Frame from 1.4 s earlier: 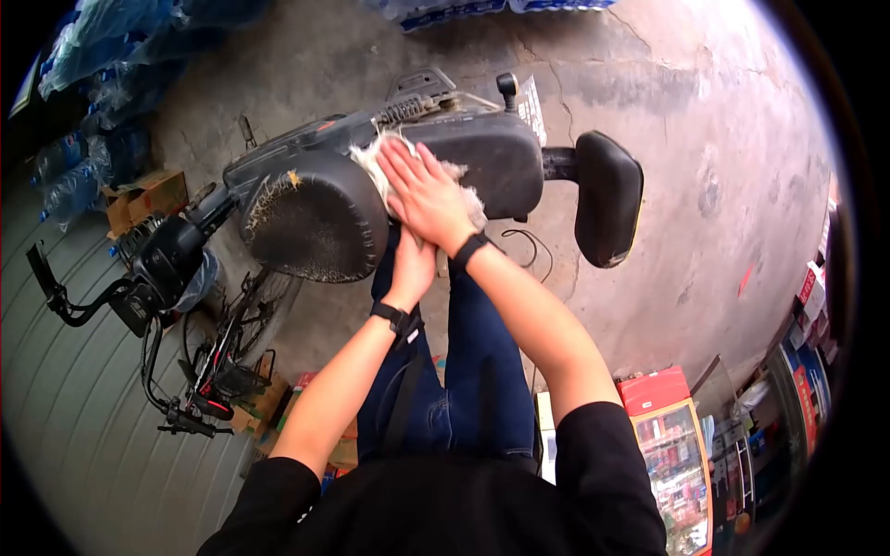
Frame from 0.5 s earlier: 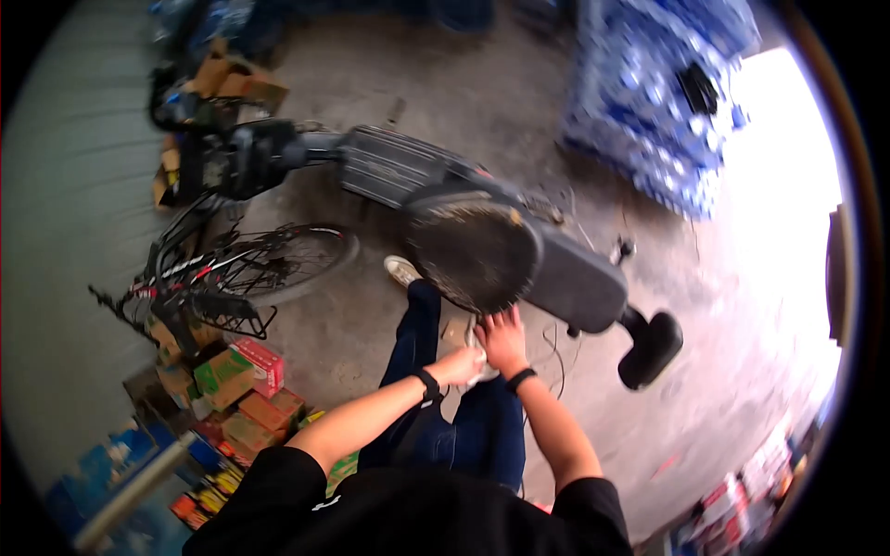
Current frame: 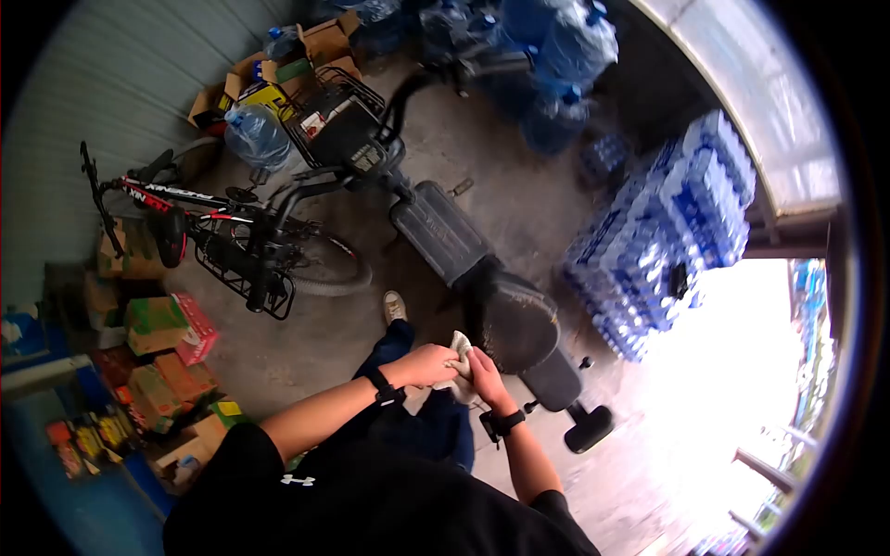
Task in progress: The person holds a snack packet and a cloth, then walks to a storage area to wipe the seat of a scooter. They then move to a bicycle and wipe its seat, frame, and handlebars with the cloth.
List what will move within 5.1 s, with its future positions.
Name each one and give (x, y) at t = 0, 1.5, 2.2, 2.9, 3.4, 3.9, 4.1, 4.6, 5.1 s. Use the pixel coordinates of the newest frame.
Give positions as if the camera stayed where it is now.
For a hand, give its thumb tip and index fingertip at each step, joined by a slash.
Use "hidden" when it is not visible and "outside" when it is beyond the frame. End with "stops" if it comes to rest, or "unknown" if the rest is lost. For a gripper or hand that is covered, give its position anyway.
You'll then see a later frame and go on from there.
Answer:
off-white cleaning cloth: (460, 366) (250, 236) (293, 179) (347, 129) (348, 128) (342, 125) (335, 135) (261, 222) (242, 276)
left hand: (453, 373)/(453, 370) (248, 287)/(248, 276) (275, 206)/(267, 183) (286, 275)/(249, 236) (278, 275)/(249, 240) (283, 269)/(246, 236) (282, 269)/(244, 238) (281, 264)/(242, 241) (250, 305)/(233, 269)
right hand: (468, 351)/(455, 358) (253, 258)/(242, 231) (313, 154)/(315, 139) (337, 122)/(337, 100) (346, 110)/(345, 98) (333, 99)/(333, 88) (329, 122)/(317, 112) (265, 243)/(251, 229) (236, 312)/(223, 289)

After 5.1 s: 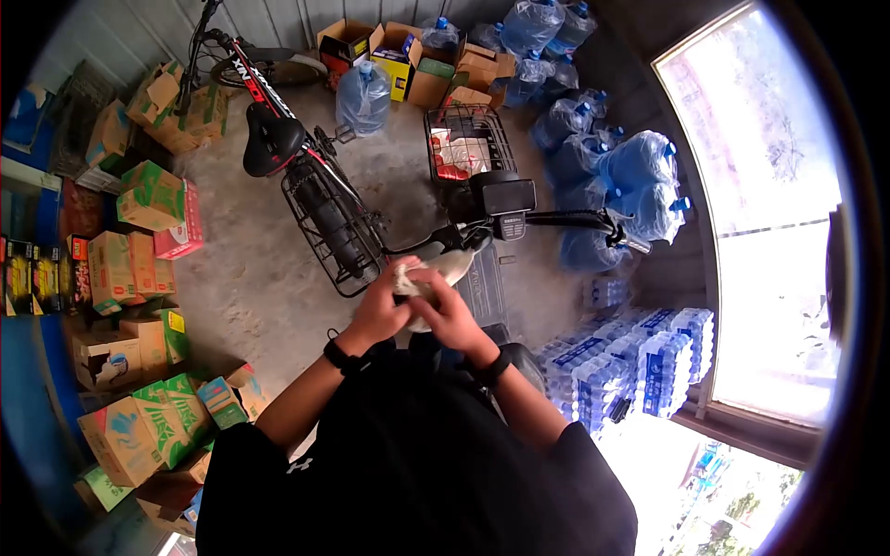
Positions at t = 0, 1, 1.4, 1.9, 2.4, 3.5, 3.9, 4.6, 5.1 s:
off-white cleaning cloth: (431, 278) (478, 237) (480, 233) (449, 254) (440, 248) (371, 281) (287, 264) (209, 239) (228, 203)
left hand: (413, 302)/(414, 261) (455, 282)/(446, 282) (481, 264)/(472, 267) (406, 288)/(398, 291) (417, 292)/(404, 271) (334, 305)/(328, 296) (280, 271)/(281, 251) (198, 241)/(222, 226) (206, 199)/(233, 186)
right hand: (412, 307)/(407, 278) (481, 260)/(480, 236) (480, 243)/(480, 235) (470, 284)/(461, 257) (425, 287)/(415, 267) (340, 298)/(345, 296) (301, 277)/(307, 260) (218, 253)/(225, 240) (245, 214)/(249, 206)

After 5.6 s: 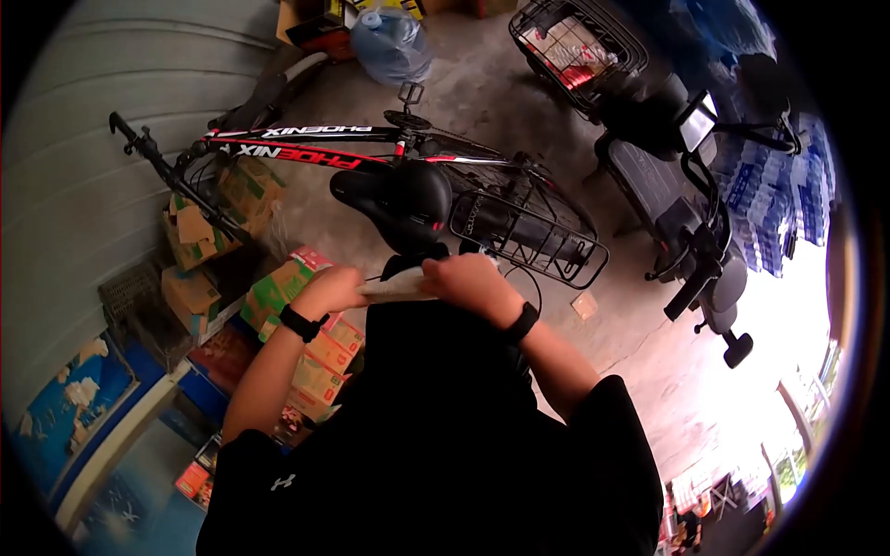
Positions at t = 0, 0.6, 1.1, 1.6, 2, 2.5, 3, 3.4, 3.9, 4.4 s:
off-white cleaning cloth: (395, 288) (396, 195) (404, 203) (388, 191) (389, 192) (395, 202) (416, 196) (413, 193) (413, 178) (424, 186)
left hand: (370, 299)/(358, 294) (380, 185)/(386, 166) (352, 210)/(372, 189) unknown
right hand: (426, 283)/(438, 277) (391, 221)/(423, 189) (388, 185)/(415, 159) (385, 191)/(416, 160) (384, 190)/(414, 160) (388, 217)/(421, 192) (394, 184)/(417, 154) (405, 183)/(437, 163) (370, 180)/(383, 165) (409, 185)/(424, 166)

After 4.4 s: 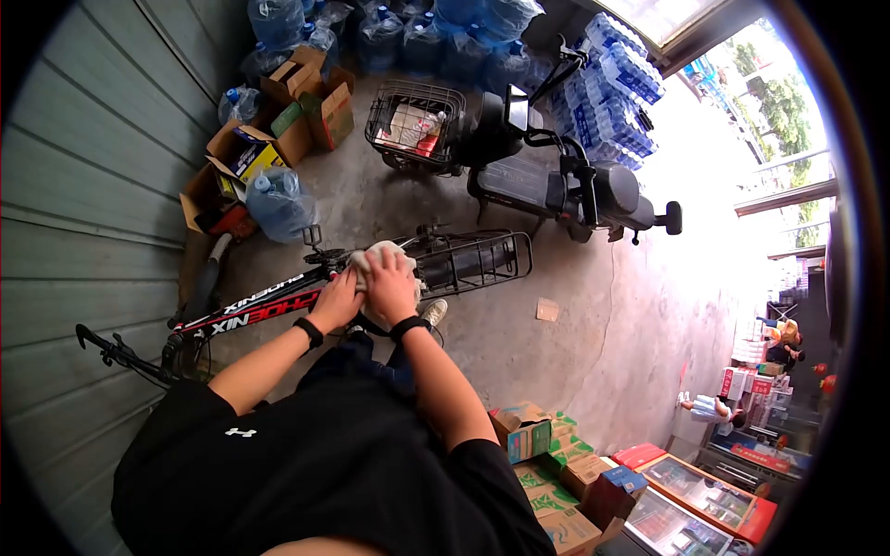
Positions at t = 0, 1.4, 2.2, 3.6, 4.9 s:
off-white cleaning cloth: (378, 271) (374, 280) (357, 279) (367, 304) (377, 303)
left hand: (361, 295)/(355, 266) (352, 310)/(353, 286) (340, 321)/(337, 293) (337, 332)/(335, 304) (338, 316)/(334, 285)
right hand: (370, 273)/(371, 255) (364, 283)/(382, 254) (344, 305)/(346, 280) (348, 330)/(351, 308) (349, 323)/(359, 312)

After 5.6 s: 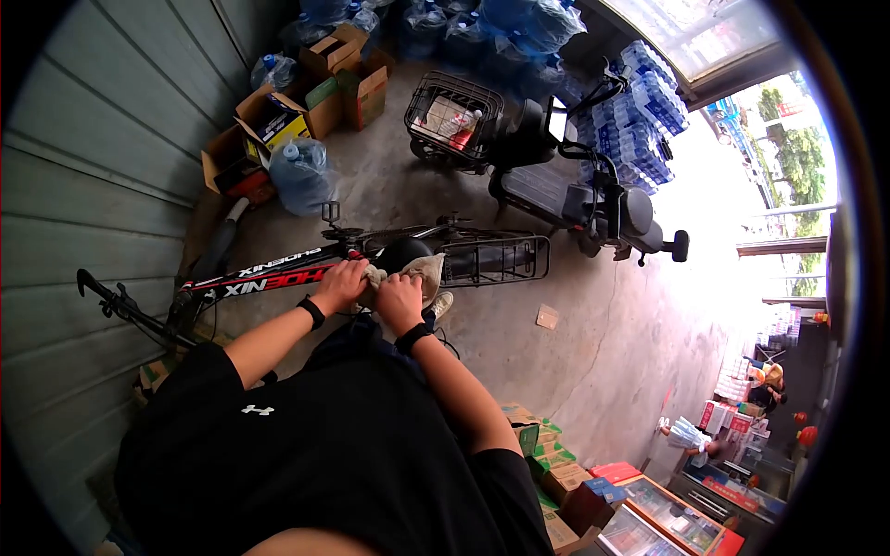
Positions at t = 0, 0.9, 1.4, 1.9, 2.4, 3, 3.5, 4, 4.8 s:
off-white cleaning cloth: (410, 277) (406, 264) (405, 266) (400, 257) (403, 267) (401, 269) (408, 280) (401, 257) (405, 286)
left hand: (364, 280)/(364, 261) (377, 266)/(370, 260) (377, 260)/(368, 266) (375, 264)/(369, 264) (382, 284)/(376, 253) (384, 280)/(374, 253) (401, 295)/(416, 261) (368, 289)/(369, 262) (394, 289)/(396, 254)
right hand: (383, 292)/(386, 291) (382, 269)/(388, 237) (374, 237)/(382, 214) (385, 246)/(394, 231) (399, 273)/(413, 244) (405, 260)/(421, 238) (418, 293)/(437, 288) (385, 259)/(402, 232) (413, 287)/(435, 265)

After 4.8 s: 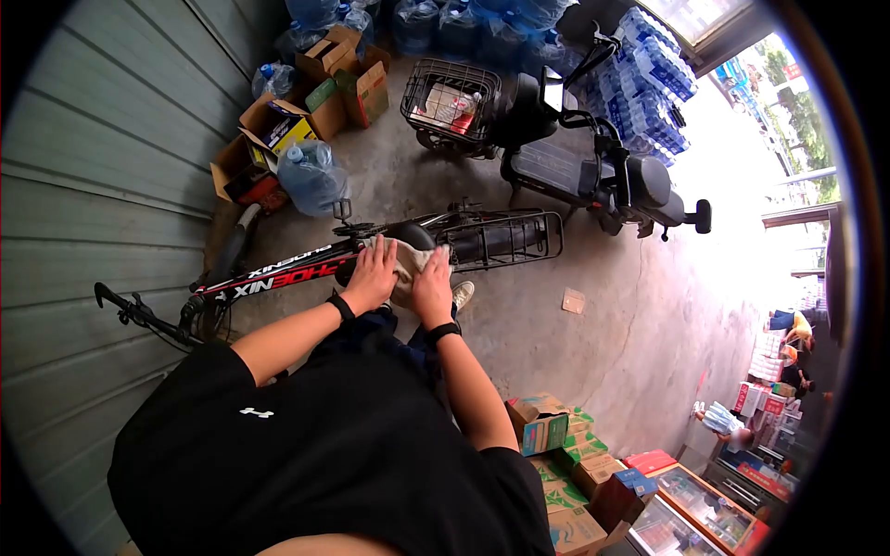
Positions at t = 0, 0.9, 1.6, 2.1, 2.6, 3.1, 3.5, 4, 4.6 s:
off-white cleaning cloth: (406, 272) (396, 270) (410, 257) (403, 245) (400, 239) (404, 262) (410, 270) (386, 274) (394, 282)
left hand: (395, 276)/(393, 240) (363, 287)/(365, 256) (401, 273)/(405, 238) (372, 272)/(371, 253) (368, 273)/(365, 260) (386, 272)/(379, 238) (383, 270)/(380, 238) (346, 277)/(348, 255) (368, 303)/(369, 302)
right hand: (415, 273)/(437, 249) (380, 294)/(386, 273) (408, 279)/(427, 248) (375, 260)/(385, 230) (367, 262)/(377, 237) (416, 267)/(440, 239) (417, 285)/(430, 262) (370, 295)/(375, 273) (389, 318)/(381, 295)

